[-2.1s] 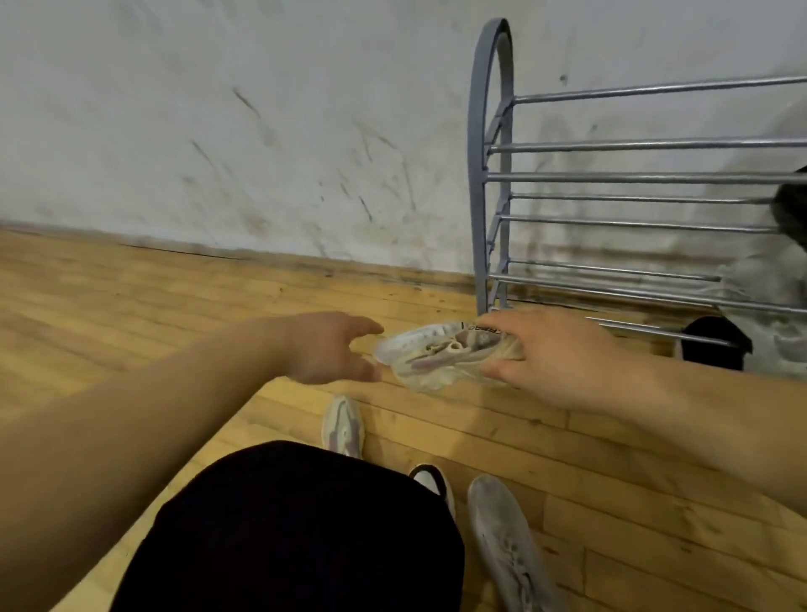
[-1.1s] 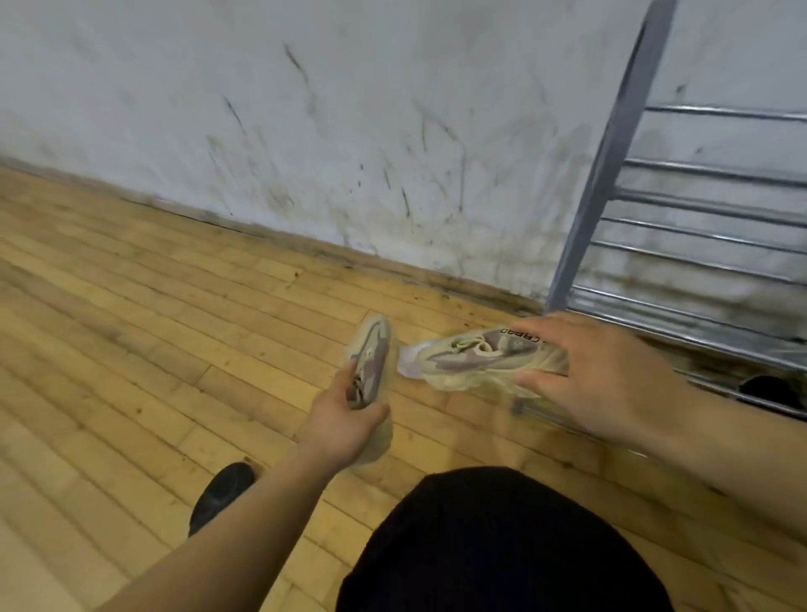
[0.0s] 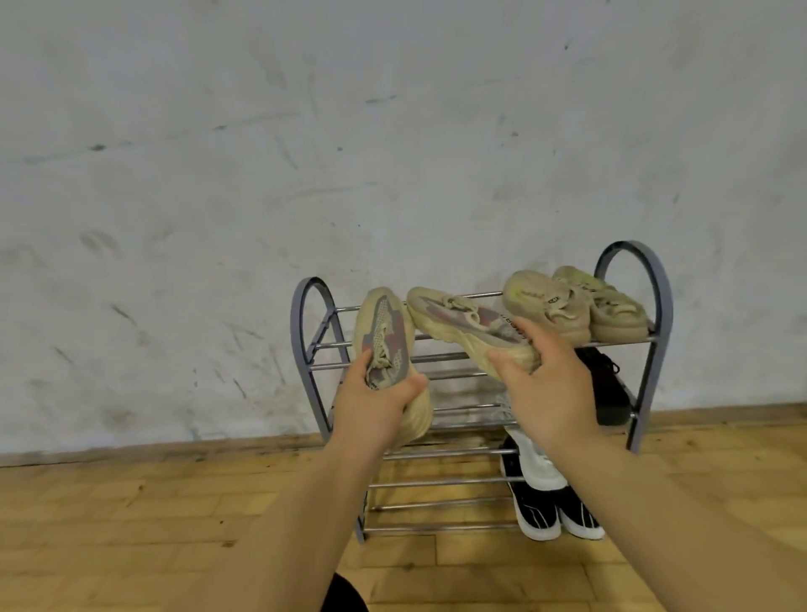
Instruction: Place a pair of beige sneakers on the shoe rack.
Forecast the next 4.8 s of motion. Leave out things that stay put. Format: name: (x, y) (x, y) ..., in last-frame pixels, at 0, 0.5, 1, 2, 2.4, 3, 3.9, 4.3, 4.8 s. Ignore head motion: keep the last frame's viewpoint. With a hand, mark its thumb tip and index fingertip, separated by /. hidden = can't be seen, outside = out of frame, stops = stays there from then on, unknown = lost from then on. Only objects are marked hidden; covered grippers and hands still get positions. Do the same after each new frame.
beige sneaker with pink panels: (472, 328) (463, 362) (475, 319) (439, 526) (432, 478) (423, 480) stops
beige sneaker with pink panels: (388, 360) (400, 372) (391, 427) (376, 527) (393, 479) (388, 482) (387, 488) stops
white sneaker: outside outside outside outside outside outside outside (332, 591) (279, 572)
left hand: (425, 370)/(373, 344) (412, 407)/(401, 365) (362, 482)/(385, 408) (367, 563)/(372, 514) (394, 505)/(387, 474) (390, 529)/(384, 499) (330, 584)/(337, 573) (304, 565)/(295, 546) (263, 572)/(251, 553)
right hand: (494, 348)/(510, 314) (489, 365)/(481, 352) (502, 379)/(497, 334) (450, 554)/(447, 523) (435, 497)/(435, 476) (419, 524)/(424, 483) outside/(368, 596) (332, 570)/(328, 546) (310, 541)/(313, 525)

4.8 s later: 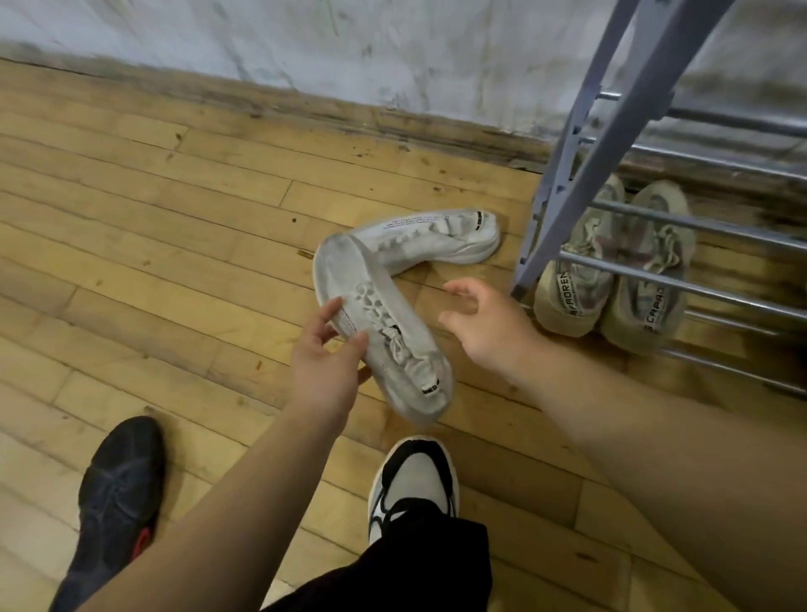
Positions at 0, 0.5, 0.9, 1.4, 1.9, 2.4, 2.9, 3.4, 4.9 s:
white sneaker: (382, 326) (325, 341) (313, 345) (324, 339) hidden hidden hidden (775, 278) (650, 178)
white sneaker: (422, 238) (412, 243) (398, 277) (408, 271) hidden hidden hidden outside (793, 174)
left hand: (363, 330)/(344, 298) (301, 341)/(276, 318) (371, 355)/(303, 322) (352, 343)/(297, 301) unknown
right hand: (440, 308)/(442, 281) (439, 266)/(409, 220) (404, 347)/(411, 272) (428, 348)/(419, 255) unknown

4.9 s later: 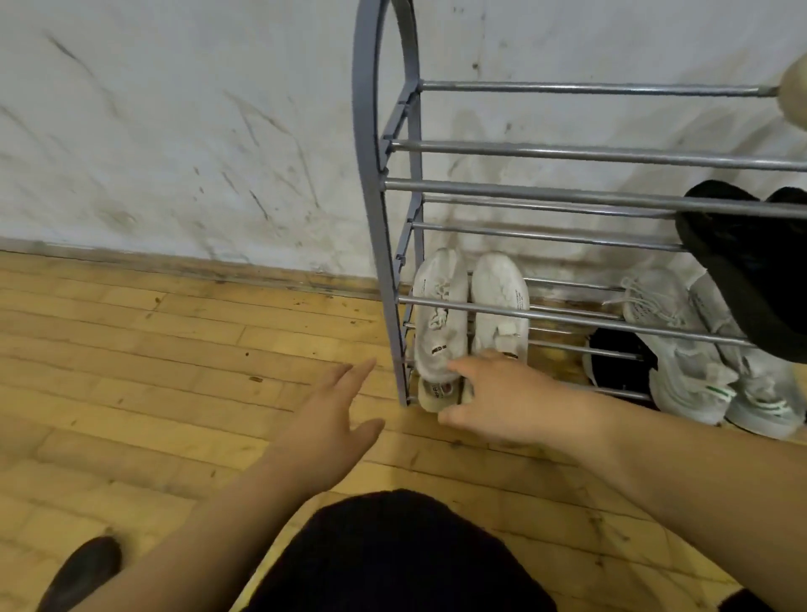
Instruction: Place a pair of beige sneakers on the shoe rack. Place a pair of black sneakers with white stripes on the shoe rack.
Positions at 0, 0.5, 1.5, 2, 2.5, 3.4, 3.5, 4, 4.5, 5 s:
left hand: (381, 415)/(370, 349) outside/(12, 607) outside (574, 494)/(684, 200) outside outside outside unknown
right hand: (434, 413)/(445, 362) outside/(86, 499) outside/(71, 564) (787, 353)/(733, 181) outside outside outside unknown

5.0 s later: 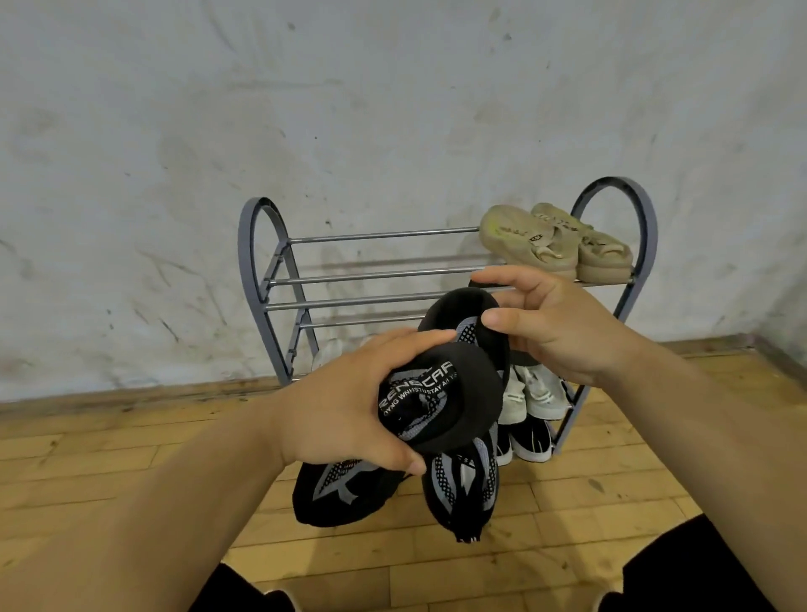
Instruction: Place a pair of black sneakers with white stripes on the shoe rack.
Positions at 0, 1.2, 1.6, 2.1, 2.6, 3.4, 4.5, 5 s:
black sneaker with white stripes: (397, 429) (376, 384) (340, 440) (337, 401) (353, 366) (349, 364) (331, 338) (325, 331)
black sneaker with white stripes: (464, 423) (522, 448) (466, 378) (400, 340) (396, 326) (393, 331) (384, 329) (376, 329)
left hand: (426, 450)/(450, 331) (376, 375)/(380, 318) (326, 411)/(332, 350) (332, 378)/(329, 329) (337, 342)/(338, 317) (362, 343)/(333, 326) (343, 372)/(319, 335) (341, 363)/(317, 334)
right hand: (488, 320)/(471, 278) (553, 367)/(524, 337) (528, 379)/(511, 358) (434, 363)/(451, 330) (412, 347)/(413, 317) (396, 363)/(401, 331) (391, 355)/(400, 324) (374, 364)/(392, 321)

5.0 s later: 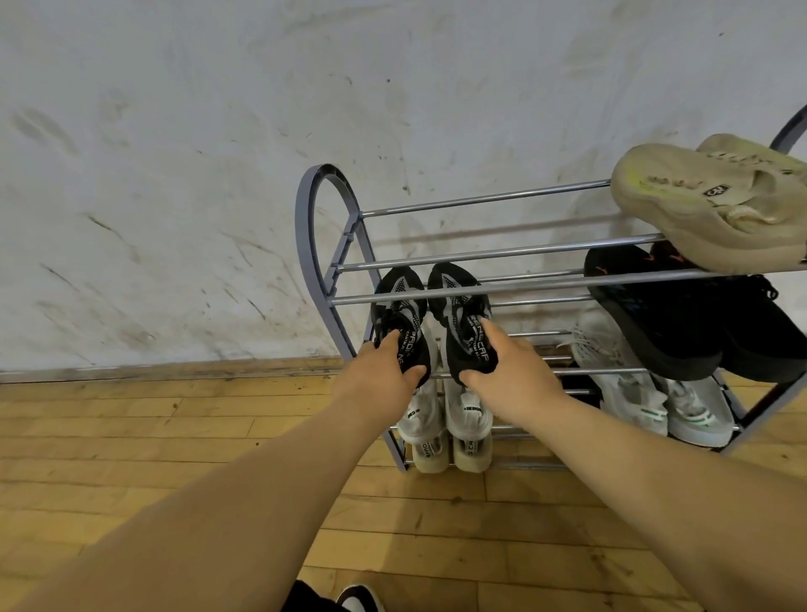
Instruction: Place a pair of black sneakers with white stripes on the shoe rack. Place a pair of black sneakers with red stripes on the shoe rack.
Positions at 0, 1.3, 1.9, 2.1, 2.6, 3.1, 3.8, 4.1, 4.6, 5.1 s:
left hand: (421, 363)/(393, 325) outside outside outside (81, 538)/(131, 403) outside outside outside outside outside
right hand: (461, 368)/(484, 311) outside/(120, 543) outside/(139, 603) (133, 608)/(117, 521) (303, 287)/(259, 180) outside unknown

